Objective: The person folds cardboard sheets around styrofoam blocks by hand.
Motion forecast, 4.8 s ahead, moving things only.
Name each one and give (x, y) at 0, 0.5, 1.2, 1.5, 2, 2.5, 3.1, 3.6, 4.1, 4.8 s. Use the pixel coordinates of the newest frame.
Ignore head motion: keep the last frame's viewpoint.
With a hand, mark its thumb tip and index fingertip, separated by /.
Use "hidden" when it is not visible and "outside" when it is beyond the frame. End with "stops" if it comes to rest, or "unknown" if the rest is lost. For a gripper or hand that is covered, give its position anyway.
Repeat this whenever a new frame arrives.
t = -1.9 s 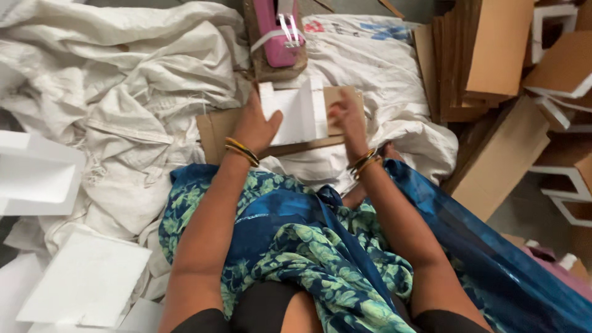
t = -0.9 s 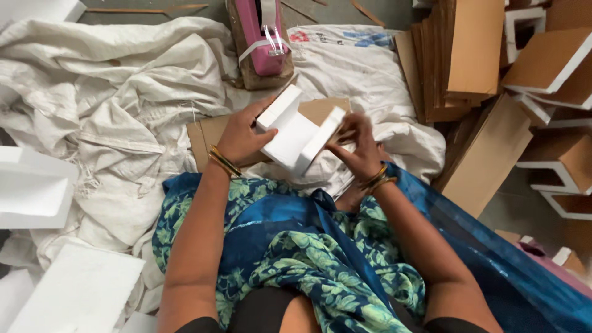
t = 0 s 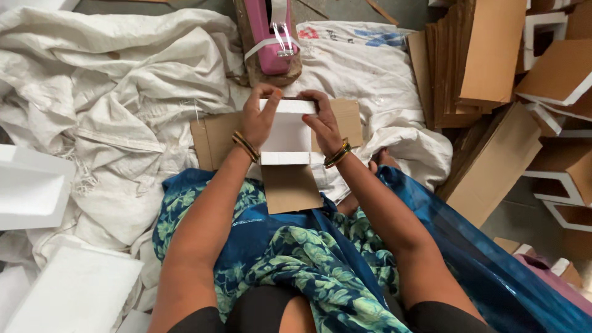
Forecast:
thin bunch of orange-brown cardboard sheets: (490, 48) (490, 48) (484, 36) (492, 32) (351, 64) (354, 78) (355, 106) (357, 110) (353, 112) (348, 113)
left hand: (274, 93)/(271, 87) (270, 97)/(268, 96) (270, 95)/(270, 96) (270, 94)/(270, 96) (273, 95)/(271, 96) (278, 98)/(277, 98) (281, 96)/(282, 94) stops
right hand: (305, 121)/(303, 93) (367, 83)/(379, 59) (449, 89)/(514, 59) (459, 90)/(520, 58) (355, 117)/(383, 72) (359, 74)/(382, 49) (374, 99)/(375, 89) (371, 95)/(399, 66) (368, 98)/(372, 62) (363, 103)/(374, 73)

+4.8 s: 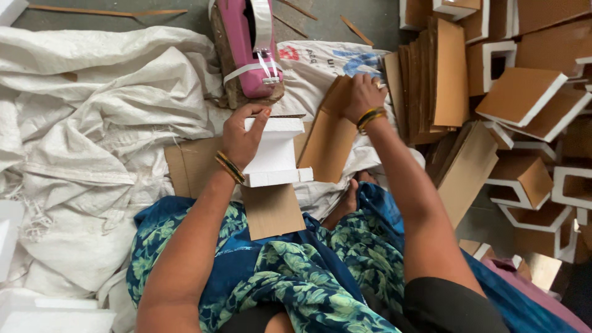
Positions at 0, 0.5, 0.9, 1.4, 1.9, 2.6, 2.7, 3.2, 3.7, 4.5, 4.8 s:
creased orange-brown cardboard sheet: hidden hidden hidden (332, 111) (329, 112) (335, 125) (337, 125) (338, 141) (340, 109) (329, 100) (323, 97)
thin bunch of orange-brown cardboard sheets: (333, 130) (332, 139) (384, 82) (335, 159) (335, 159) (335, 159) (335, 159) (334, 167) (334, 118) stops
right hand: (344, 115)/(355, 85) (352, 108)/(359, 81) (420, 101)/(425, 90) (375, 151)/(387, 162) (322, 81)/(309, 53) (335, 115)/(327, 72) (337, 115)/(329, 71) (351, 128)/(349, 117) (351, 79)/(376, 41) (330, 115)/(362, 92) (307, 116)/(347, 90)

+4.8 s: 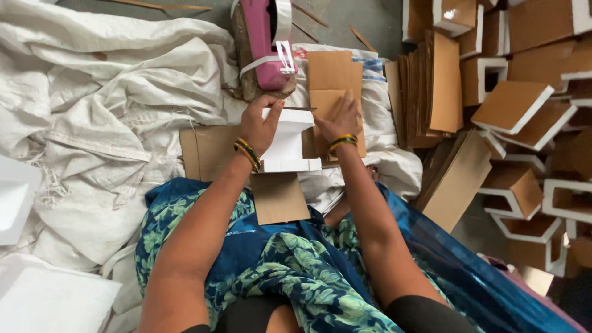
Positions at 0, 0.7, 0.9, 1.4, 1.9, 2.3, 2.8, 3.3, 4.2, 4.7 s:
U-shaped white styrofoam block: (286, 141) (264, 157) (261, 158) (277, 144) (282, 145) (282, 142) (278, 144) (277, 138) (278, 135) (280, 140)
creased orange-brown cardboard sheet: (330, 102) (294, 136) (294, 142) (280, 150) (283, 147) (281, 146) (278, 147) (279, 140) (279, 139) (281, 143)
left hand: (282, 102)/(279, 104) (281, 117)/(283, 100) (287, 126)/(277, 103) (272, 129)/(265, 108) (257, 131)/(261, 109) (283, 133)/(268, 95) (272, 133)/(271, 109) (280, 123)/(278, 99) (289, 120)/(273, 100) (287, 127)/(279, 106)
right hand: (315, 118)/(352, 97) (279, 162)/(306, 121) (284, 161)/(299, 135) (281, 162)/(283, 163) (335, 131)/(334, 112) (302, 134)/(303, 110) (294, 135)/(300, 98) (300, 120)/(296, 98) (292, 127)/(289, 129) (300, 93)/(296, 93)

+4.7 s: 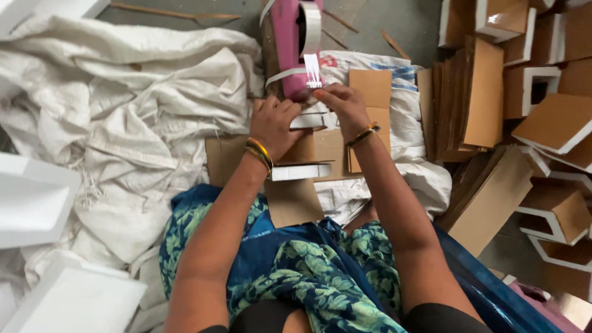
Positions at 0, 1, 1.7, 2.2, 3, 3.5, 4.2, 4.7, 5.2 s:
U-shaped white styrofoam block: (301, 145) (304, 143) (315, 143) (317, 141) (316, 142) (314, 151) (317, 153) (329, 154) (329, 155)
brown cardboard sheet with a dull tan side: (293, 197) (297, 197) (315, 193) (315, 193) (314, 195) (321, 197) (315, 198) (330, 186) (325, 128)
creased orange-brown cardboard sheet: (301, 149) (303, 146) (316, 144) (317, 141) (316, 142) (316, 151) (322, 153) (335, 183) (333, 174)
left hand: (308, 133)/(300, 112) (296, 129)/(302, 103) (310, 121)/(305, 106) (316, 85)/(308, 85) (302, 127)/(278, 84) (301, 102)/(294, 105) (295, 136)/(285, 112) (329, 151)/(320, 138) (317, 170)/(324, 127)
right hand: (323, 97)/(319, 97) (319, 136)/(312, 118) (320, 126)/(314, 104) (320, 123)/(318, 106) (327, 127)/(316, 107) (324, 135)/(311, 116) (338, 142)/(333, 124) (344, 168)/(334, 121) (345, 145)/(340, 136)

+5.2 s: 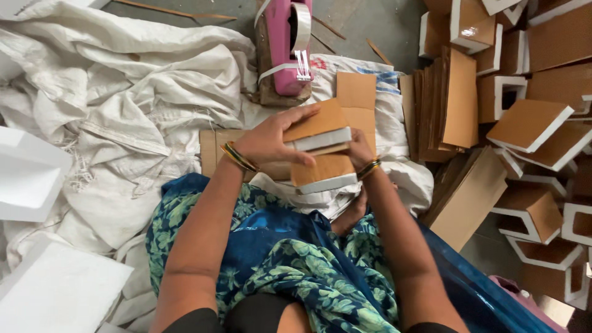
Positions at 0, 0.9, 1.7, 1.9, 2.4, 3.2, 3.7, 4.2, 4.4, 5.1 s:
U-shaped white styrofoam block: (320, 148) (298, 140) (299, 137) (298, 136) (301, 136) (305, 143) (299, 140) (312, 138) (316, 139) (309, 144)
brown cardboard sheet with a dull tan side: (316, 122) (288, 178) (305, 104) (308, 108) (291, 170) (297, 170) (301, 170) (314, 168) (317, 169) (313, 173)
creased orange-brown cardboard sheet: (324, 166) (297, 146) (296, 141) (296, 140) (299, 145) (301, 149) (301, 145) (310, 139) stops
left hand: (310, 155)/(316, 116) (293, 129)/(299, 97) (302, 122)/(299, 110) (304, 120)/(298, 110) (312, 124)/(303, 103) (307, 127)/(302, 115) (319, 117)/(310, 84) (298, 118)/(299, 105) (301, 122)/(304, 111) (307, 65)/(296, 64)
right hand: (335, 143)/(330, 134) (300, 133)/(303, 105) (334, 77)/(328, 73) (320, 66)/(316, 66) (314, 130)/(312, 129) (313, 102)/(311, 103) (331, 111)/(322, 99) (331, 125)/(322, 108) (334, 128)/(337, 92) (318, 131)/(318, 112)

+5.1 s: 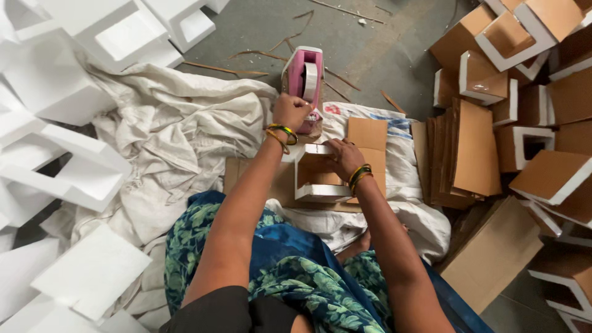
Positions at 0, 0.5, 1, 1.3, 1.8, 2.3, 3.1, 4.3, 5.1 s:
U-shaped white styrofoam block: (316, 172) (320, 167) (318, 172) (320, 172) (319, 175) (321, 154) (320, 160) (310, 157) (322, 179)
brown cardboard sheet with a dull tan side: (319, 199) (322, 195) (317, 200) (319, 201) (321, 202) (306, 184) (305, 176) (298, 185) (301, 193)
creased orange-brown cardboard sheet: (318, 170) (323, 169) (317, 171) (317, 171) (318, 175) (323, 154) (321, 170) (318, 166) (328, 170)
left hand: (314, 105)/(306, 105) (313, 163)/(296, 131) (298, 156)/(291, 126) (315, 128)/(307, 136) (309, 149)/(301, 150) (299, 167)/(301, 163) (302, 152)/(308, 137) (309, 150)/(308, 139) (296, 168)/(300, 165)
right hand: (325, 161)/(326, 144) (326, 158)/(326, 142) (329, 160)/(326, 142) (328, 163)/(325, 147) (329, 167)/(325, 149) (343, 161)/(351, 145) (330, 191)/(341, 175) (326, 154)/(327, 130) (312, 173)/(305, 155)

